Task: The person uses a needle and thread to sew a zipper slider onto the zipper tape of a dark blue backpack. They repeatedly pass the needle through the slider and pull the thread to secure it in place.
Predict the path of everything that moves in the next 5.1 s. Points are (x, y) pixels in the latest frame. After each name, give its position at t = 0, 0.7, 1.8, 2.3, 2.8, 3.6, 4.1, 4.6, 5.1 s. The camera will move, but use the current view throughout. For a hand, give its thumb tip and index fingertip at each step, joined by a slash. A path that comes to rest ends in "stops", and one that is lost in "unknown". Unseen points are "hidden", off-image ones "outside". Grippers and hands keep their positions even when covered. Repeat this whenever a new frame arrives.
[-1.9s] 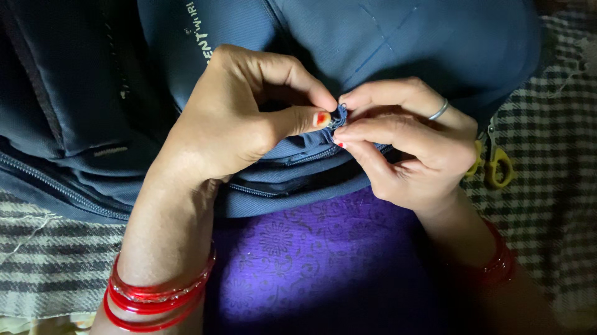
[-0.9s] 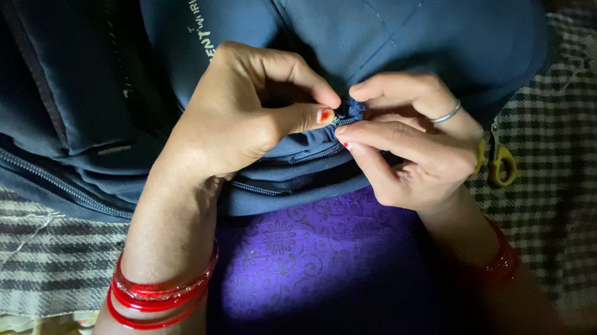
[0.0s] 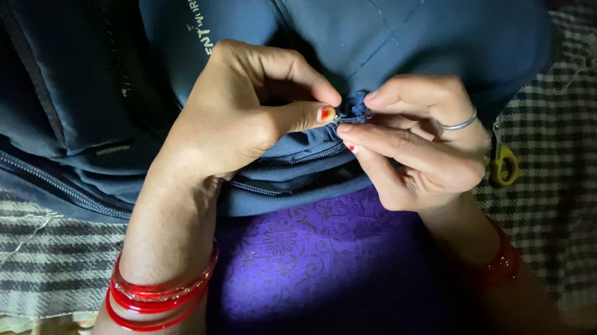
left hand: (328, 116)/(334, 100) (326, 117)/(334, 100) (327, 116)/(333, 105) (324, 115)/(332, 105) (325, 115)/(333, 105) (326, 113)/(334, 99) (308, 136)/(340, 90) (318, 123)/(315, 53) (326, 101)/(344, 90)
right hand: (349, 135)/(347, 125) (343, 134)/(343, 129) (348, 110)/(348, 103) (347, 113)/(348, 108) (341, 119)/(347, 111) (343, 115)/(351, 116) (347, 114)/(352, 118) (347, 117)/(356, 120) (349, 113)/(357, 114)

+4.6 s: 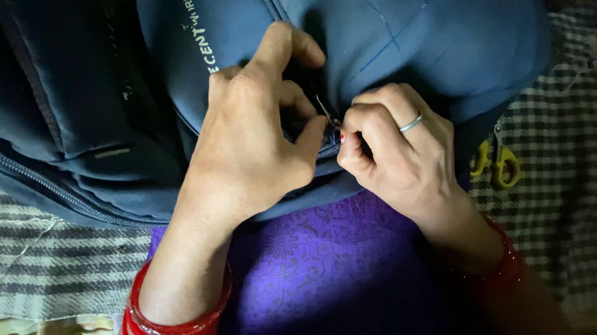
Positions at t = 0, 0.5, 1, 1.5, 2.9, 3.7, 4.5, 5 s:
dark blue backpack: (276, 73) (277, 66) (279, 69) (282, 70) (281, 72) (280, 70) (285, 65) (290, 72)
metal zipper slider with pull tab: (333, 120) (338, 117) (336, 118) (343, 127) (339, 120) (312, 86) (331, 90) (339, 91)
left hand: (318, 124)/(315, 54) (326, 102)/(345, 91) (326, 103)/(340, 88) (333, 125)/(344, 105) (334, 106)/(320, 64) (318, 88)/(308, 59) (322, 84)/(324, 53) (330, 149)/(313, 106)
right hand: (347, 118)/(356, 122) (349, 114)/(357, 115) (354, 121)/(365, 121) (367, 114)/(377, 119) (362, 115)/(361, 119) (356, 119)/(363, 118) (376, 109)/(383, 79) (341, 103)/(336, 87)

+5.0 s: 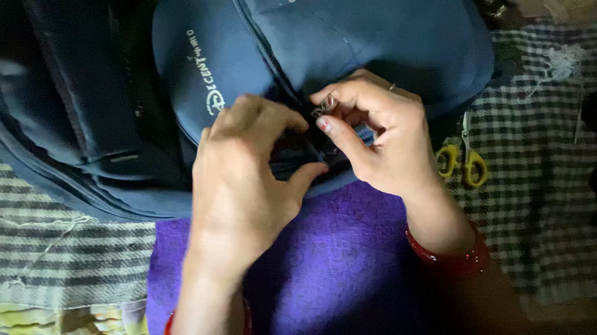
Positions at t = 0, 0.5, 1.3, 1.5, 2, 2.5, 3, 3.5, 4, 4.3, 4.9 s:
dark blue backpack: (275, 89) (261, 88) (263, 86) (265, 80) (257, 85) (257, 93) (252, 94) stops
metal zipper slider with pull tab: (324, 106) (315, 113) (298, 113) (289, 109) (296, 117) (297, 115) (296, 109) (296, 109) (300, 109) stops
left hand: (317, 164)/(297, 124) (286, 138)/(277, 132) (282, 132)/(277, 126) (280, 128)/(275, 124) (284, 134)/(284, 132) (283, 137)/(285, 134) (281, 137)/(278, 131) (281, 138)/(281, 135) stops
right hand: (326, 117)/(321, 102) (321, 117)/(315, 103) (300, 107)/(293, 98) (289, 108)/(282, 98) (302, 117)/(287, 88) (303, 111)/(314, 86) (303, 108)/(314, 88) (306, 107)/(315, 89) (310, 106)/(322, 90) (308, 108)/(322, 90) (310, 115)/(316, 97)

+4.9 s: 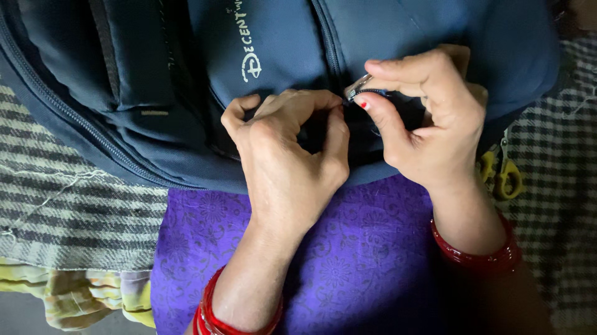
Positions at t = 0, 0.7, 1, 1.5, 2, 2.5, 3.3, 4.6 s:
metal zipper slider with pull tab: (355, 89) (359, 88) (359, 88) (352, 94) (353, 96) (354, 102) (356, 107) (355, 99)
left hand: (337, 112)/(337, 109) (337, 110)/(335, 108) (339, 112)/(336, 108) (340, 113)/(336, 106) (339, 116)/(339, 110) (332, 119)/(340, 113) (339, 120)/(337, 121) (340, 128)/(334, 109)
right hand: (366, 93)/(382, 73) (369, 87)/(391, 69) (366, 85)/(389, 70) (357, 91)/(374, 83) (358, 95)/(372, 82) (360, 97)/(369, 87) (357, 112)/(362, 97) (361, 102)/(367, 86)

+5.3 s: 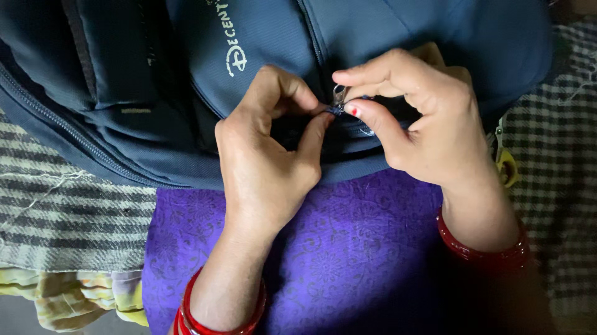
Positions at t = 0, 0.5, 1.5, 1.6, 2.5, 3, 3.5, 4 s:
metal zipper slider with pull tab: (339, 100) (342, 104) (334, 101) (331, 101) (329, 108) (333, 111) (335, 116) hidden
left hand: (324, 114)/(303, 104) (327, 117)/(323, 86) (328, 125)/(297, 67) (331, 118)/(315, 76) (318, 124)/(308, 113) (321, 122)/(308, 104) (331, 121)/(329, 111) (327, 141)/(328, 124)
right hand: (347, 98)/(342, 76) (353, 105)/(356, 95) (349, 100)/(347, 95) (347, 104)/(343, 90) (345, 114)/(340, 83) (346, 111)/(352, 106) (347, 107)/(351, 109) (360, 112)/(364, 112)

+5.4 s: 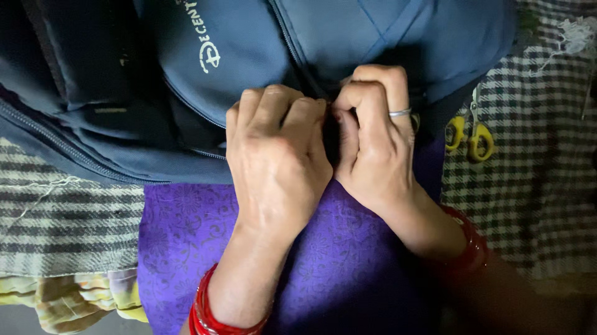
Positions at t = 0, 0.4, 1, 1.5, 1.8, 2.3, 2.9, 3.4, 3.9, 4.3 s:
dark blue backpack: (271, 52) (276, 58) (278, 58) (275, 60) (281, 59) stops
metal zipper slider with pull tab: hidden hidden (331, 106) (326, 114) (330, 114) (331, 112) (326, 113) (318, 109) (316, 113) (295, 97)
left hand: (313, 114)/(317, 108) (327, 118)/(324, 110) (305, 106)/(302, 108) (308, 116)/(303, 113) (315, 116)/(311, 123) (318, 111)/(307, 125) (315, 110)/(304, 123) (326, 112)/(308, 124) (321, 113)/(305, 117) (303, 93)/(288, 103)
right hand: (346, 103)/(344, 104) (350, 106)/(349, 108) (354, 103)/(355, 106) (382, 101)/(385, 80) (354, 130)/(356, 123) (344, 146)/(349, 132) (338, 109)/(343, 110) (343, 121)/(349, 124) (345, 118)/(349, 117) (351, 113)/(353, 114)

